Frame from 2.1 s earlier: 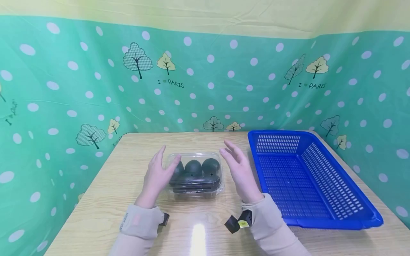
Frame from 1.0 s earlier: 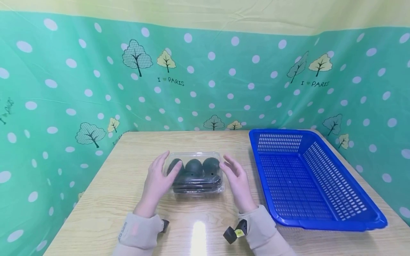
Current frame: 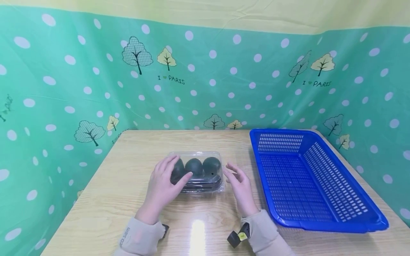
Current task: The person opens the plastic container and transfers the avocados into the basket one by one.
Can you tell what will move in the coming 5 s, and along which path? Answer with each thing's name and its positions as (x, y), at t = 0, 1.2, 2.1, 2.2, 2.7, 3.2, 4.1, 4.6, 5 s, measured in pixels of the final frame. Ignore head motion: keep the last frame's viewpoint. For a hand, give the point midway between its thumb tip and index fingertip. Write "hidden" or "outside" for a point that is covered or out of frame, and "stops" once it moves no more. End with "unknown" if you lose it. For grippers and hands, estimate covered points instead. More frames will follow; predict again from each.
left hand: (182, 166) (182, 170) (185, 175) (186, 177) (190, 182) (198, 192) (197, 197) stops

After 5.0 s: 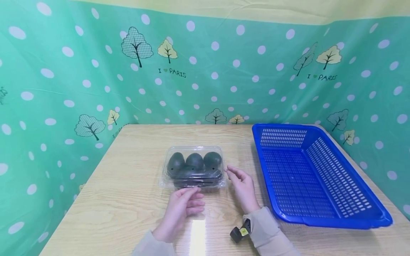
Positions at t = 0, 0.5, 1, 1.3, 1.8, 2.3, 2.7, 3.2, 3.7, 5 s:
right hand: (226, 170) (225, 170) (221, 170) (221, 170) (222, 169) (222, 167) (222, 166) (223, 161) (224, 158) (228, 143)

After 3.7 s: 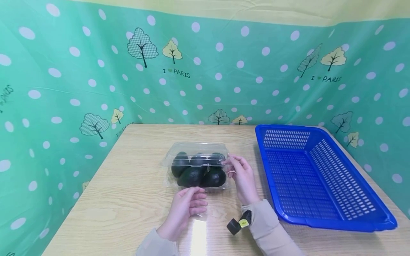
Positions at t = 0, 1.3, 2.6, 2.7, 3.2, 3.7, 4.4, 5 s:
left hand: (199, 191) (199, 191) (200, 191) (200, 190) (200, 191) (202, 193) (204, 194) (188, 183)
right hand: (227, 158) (231, 143) (225, 145) (225, 146) (222, 148) (217, 151) (213, 155) (212, 156)

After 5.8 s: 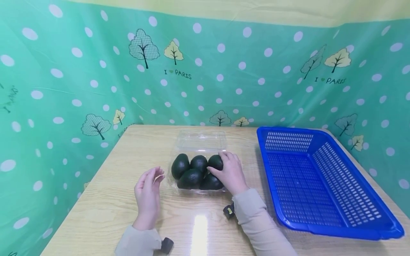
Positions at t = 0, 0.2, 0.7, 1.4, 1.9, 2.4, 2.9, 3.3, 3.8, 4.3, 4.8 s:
dark green avocado: (217, 163) (217, 163) (216, 163) (216, 163) (216, 163) (216, 164) (216, 163) (217, 160) (217, 157) stops
left hand: (153, 169) (152, 168) (154, 168) (162, 162) (167, 163) stops
right hand: (211, 160) (211, 160) (212, 160) (212, 161) (211, 162) (212, 162) (212, 161) (213, 157) (213, 154) (213, 152) (212, 150)

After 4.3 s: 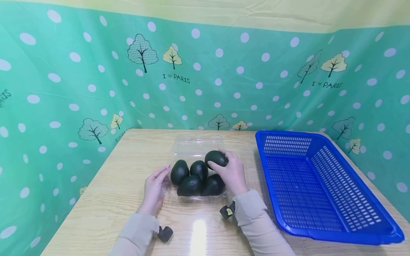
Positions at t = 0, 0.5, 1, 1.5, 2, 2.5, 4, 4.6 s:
dark green avocado: (217, 160) (216, 158) (213, 158) (212, 159) (213, 158) (215, 158) (227, 147) (240, 140)
right hand: (211, 156) (211, 153) (208, 154) (208, 154) (210, 154) (211, 153) (222, 143) (238, 133)

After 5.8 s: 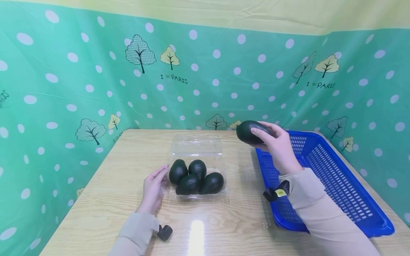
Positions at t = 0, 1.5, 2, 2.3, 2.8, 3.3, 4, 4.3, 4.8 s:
dark green avocado: (254, 133) (268, 133) (272, 134) (273, 135) (273, 138) (273, 141) (274, 144) stops
right hand: (252, 125) (269, 125) (272, 127) (273, 129) (274, 132) (274, 134) (274, 138) stops

